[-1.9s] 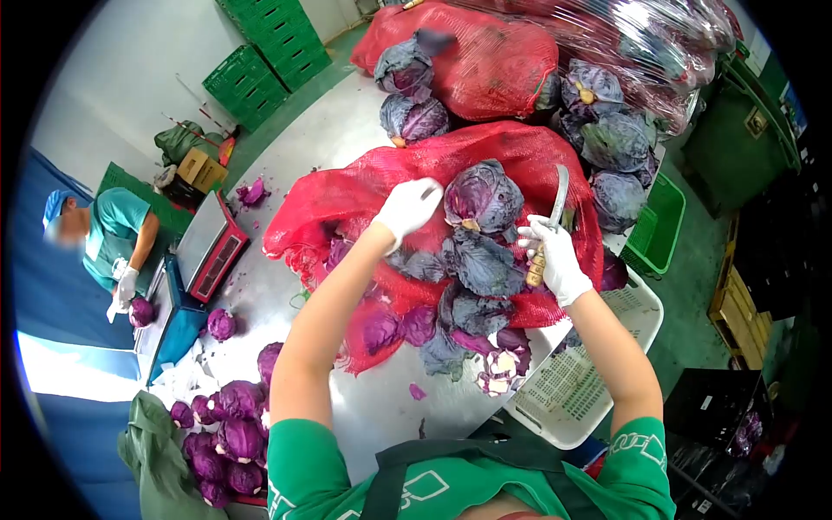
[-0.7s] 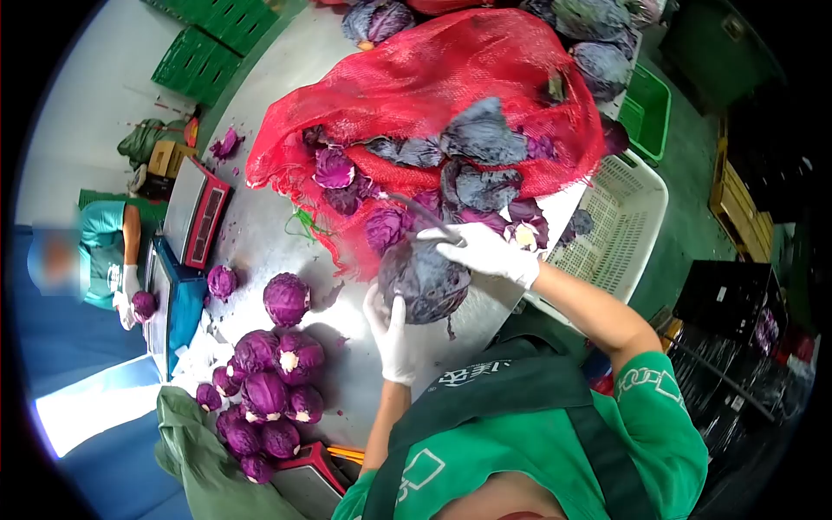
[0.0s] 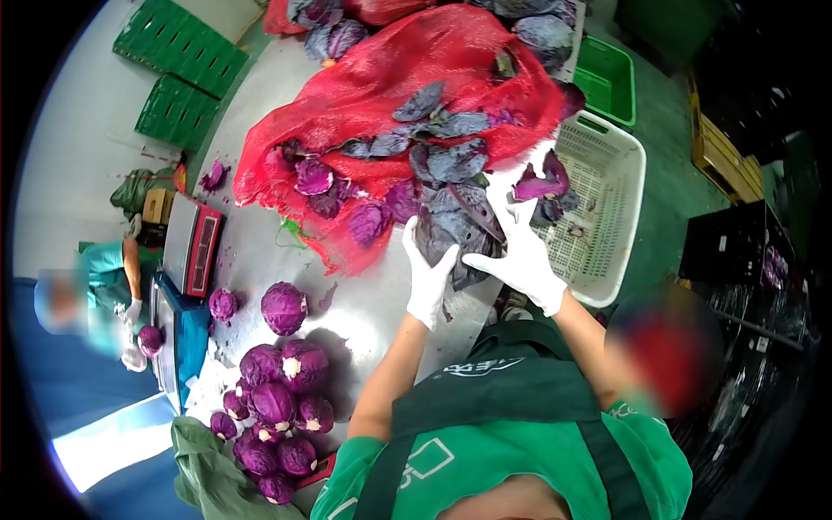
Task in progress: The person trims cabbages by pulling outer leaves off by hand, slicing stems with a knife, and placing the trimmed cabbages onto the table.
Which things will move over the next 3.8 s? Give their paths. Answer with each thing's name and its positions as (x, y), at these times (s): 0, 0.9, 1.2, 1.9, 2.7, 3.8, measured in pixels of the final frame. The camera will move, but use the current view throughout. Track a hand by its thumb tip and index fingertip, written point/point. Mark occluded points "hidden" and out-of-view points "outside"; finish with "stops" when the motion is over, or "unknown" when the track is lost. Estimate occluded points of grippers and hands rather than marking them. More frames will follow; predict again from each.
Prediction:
curved knife with wooden handle: (491, 234) (499, 237) (501, 238) (496, 213) hidden (447, 247)
large red cabbage: (455, 242) (460, 242) (452, 240) (463, 227) (442, 260) (444, 264)
left hand: (453, 247)/(414, 216) (466, 238)/(432, 199) (446, 219)/(432, 204) (470, 205)/(439, 184) (420, 263)/(400, 231) (446, 262)/(406, 234)
right hand: (467, 253)/(494, 195) (563, 181)/(564, 162) (510, 263)/(513, 257) (510, 239)/(511, 231) (489, 255)/(472, 204) (464, 255)/(452, 221)

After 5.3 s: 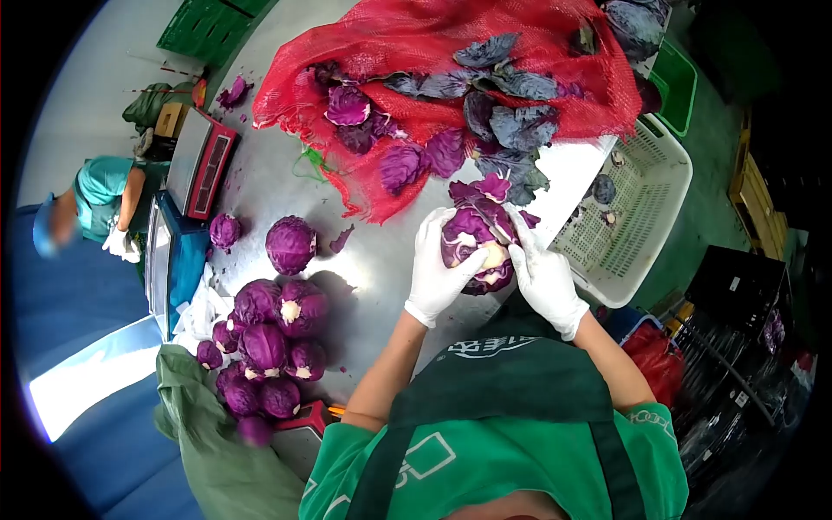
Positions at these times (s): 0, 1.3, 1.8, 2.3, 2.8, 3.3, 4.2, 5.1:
curved knife with wooden handle: (504, 234) hidden (520, 250) (557, 202) (493, 230) (499, 207) (449, 198) (462, 188)
large red cabbage: (478, 247) (474, 252) (477, 250) (479, 253) (473, 243) (468, 261) (426, 265) (444, 246)
trimmed purple cabbage: (263, 347) (263, 347) (263, 347) (263, 347) (263, 347) (263, 347) (263, 347) (244, 340)
trimmed purple cabbage: (257, 302) (257, 302) (257, 302) (257, 302) (257, 302) (257, 302) (257, 302) (234, 297)
left hand: (479, 254)/(450, 212) (475, 259)/(466, 210) (480, 251)/(451, 221) (485, 247)/(444, 222) (475, 240)/(445, 212) (466, 274)/(437, 232) (439, 258)/(405, 229) (285, 315)/(260, 365)
right hand: (516, 247)/(514, 212) (502, 151)/(505, 147) (513, 268)/(523, 230) (558, 204)/(556, 193) (503, 242)/(502, 203) (475, 238)/(494, 191) (446, 237)/(451, 197) (466, 196)/(469, 183)

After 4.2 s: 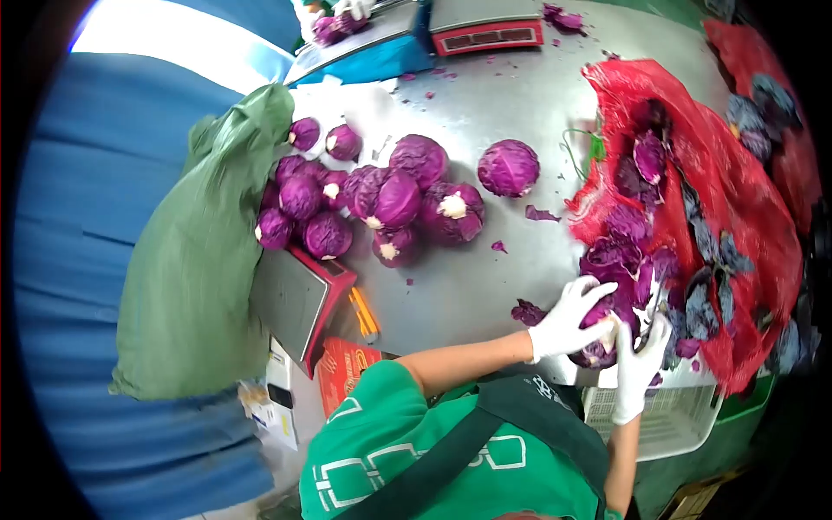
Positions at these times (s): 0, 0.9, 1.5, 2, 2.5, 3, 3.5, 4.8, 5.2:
curved knife with wooden handle: (651, 309) (649, 305) (650, 306) (648, 305) (647, 295) (665, 302) (688, 312) (710, 379) (648, 390)
large red cabbage: (603, 328) (615, 323) (616, 325) (614, 328) (613, 322) (616, 308) (624, 338) stops
trimmed purple cabbage: (389, 198) (382, 173) (404, 100) (388, 73) (403, 73) (417, 58) (597, 195) (571, 123) (422, 92)
trimmed purple cabbage: (417, 161) (412, 134) (451, 77) (467, 66) stops
small trimmed purple cabbage: (361, 190) (361, 190) (372, 136) (377, 126) stops
left hand: (603, 328)/(609, 286) (436, 200)/(362, 203) (419, 125)/(389, 123) (423, 91)/(400, 80) (418, 68)/(379, 67) (437, 79)/(397, 42) (581, 226)/(586, 177) (574, 161)/(556, 89) (440, 104)/(411, 71)
right hand: (622, 324)/(651, 309) (648, 314)/(653, 306) (650, 320)/(654, 313) (648, 322)/(653, 314) (650, 304)/(655, 298) (652, 303)/(657, 300) (674, 307)/(690, 293) (690, 372)/(696, 356) (641, 381)/(646, 376)

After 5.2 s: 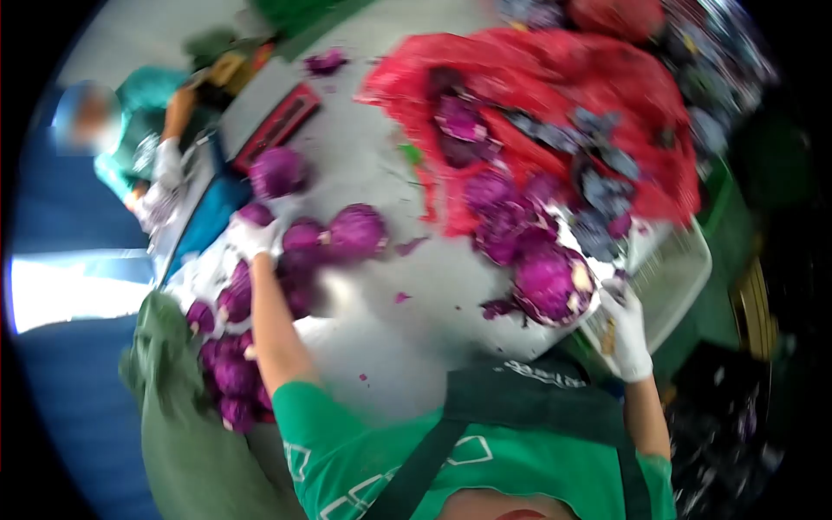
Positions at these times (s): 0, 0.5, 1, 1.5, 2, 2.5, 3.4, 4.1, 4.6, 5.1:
curved knife with wooden handle: (614, 292) (602, 314) (622, 276) (609, 288) (636, 266) (606, 287) (621, 311) (619, 270) (624, 256) (642, 223)
large red cabbage: (554, 285) (567, 283) (606, 275) (603, 285) (585, 282) (595, 282) (600, 281) (604, 281) (604, 283) (579, 252)
trimmed purple cabbage: (255, 221) (272, 222) stops
left hand: (275, 220)/(236, 211) (439, 209)/(428, 156) (586, 304)/(583, 241) (589, 317)/(581, 259) (578, 312)/(551, 252) (583, 313)/(570, 247) (588, 310)/(574, 247) (588, 308)/(575, 247) (590, 308)/(582, 248) (563, 265)/(536, 224)
right hand: (601, 293)/(602, 284) (587, 301)/(588, 292) (617, 272)/(612, 258) (617, 294)/(616, 271) (636, 271)/(627, 259) (603, 305)/(611, 276) (628, 327)/(620, 330) (612, 272)/(619, 253) (616, 269)/(617, 260) (636, 232)/(636, 226)

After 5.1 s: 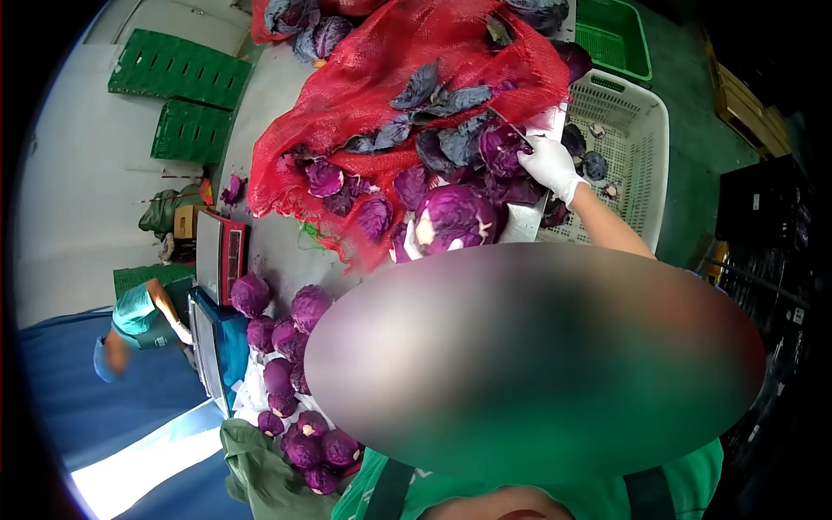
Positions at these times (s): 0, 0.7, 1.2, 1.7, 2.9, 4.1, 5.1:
curved knife with wooden handle: (523, 138) (493, 208) (490, 217) (487, 227) (487, 145) (456, 176) (427, 251)
large red cabbage: (455, 222) (459, 214) (446, 244) (461, 262) (471, 240) (473, 263) (423, 281)
pile of purple cabbage leaves: (510, 162) (507, 155) (489, 171) (445, 175) (445, 175) (457, 187) (488, 138)
left hand: (454, 241)/(412, 223) (479, 235)/(443, 184) (458, 270)/(412, 225) (491, 291)/(433, 258) (498, 265)/(433, 215) (494, 292)/(443, 250) (404, 297)/(390, 254)
right hand: (520, 153)/(521, 145) (491, 225)/(487, 192) (502, 179)/(504, 162) (462, 244)/(468, 214) (477, 168)/(490, 150) (452, 194)/(460, 177) (432, 268)/(418, 247)

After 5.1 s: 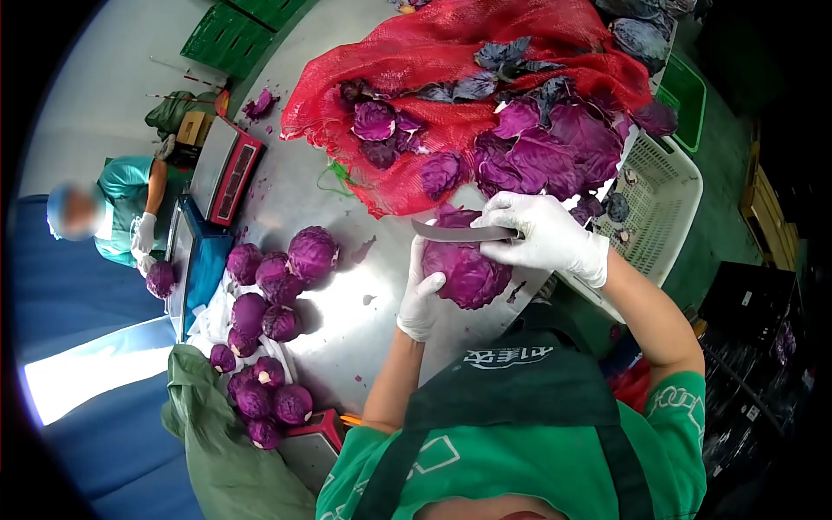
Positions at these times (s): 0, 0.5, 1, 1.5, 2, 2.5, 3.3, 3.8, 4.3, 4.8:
curved knife with wooden handle: (487, 234) (506, 202) (501, 235) (442, 225) (415, 227) (455, 216) (561, 168) (673, 209) (632, 93) outside
large red cabbage: (467, 263) (464, 270) (450, 265) (385, 266) (237, 308) (215, 299) (224, 279) stops
red mesh sack: (455, 78) (455, 78) (455, 78) (455, 78) (455, 78) (455, 78) (455, 78) (473, 79) (462, 93) (449, 65)
pile of purple cabbage leaves: (553, 149) (553, 149) (553, 149) (553, 149) (553, 149) (553, 149) (608, 164) (640, 186) (675, 135) hidden
left hand: (444, 274)/(433, 223) (452, 290)/(434, 230) (385, 265)/(434, 239) (348, 281)/(385, 250) (227, 343)/(228, 302) (198, 303)/(209, 317) (235, 195)/(214, 188) (523, 61)/(519, 61) (415, 15)/(409, 19) outside
right hand: (489, 253)/(478, 227) (514, 203)/(511, 184) (469, 221)/(465, 236) (418, 221)/(419, 234) (399, 232)/(403, 241) (441, 226)/(441, 225) (540, 166)/(554, 136) (660, 201)/(666, 186) (610, 92)/(598, 78) outside

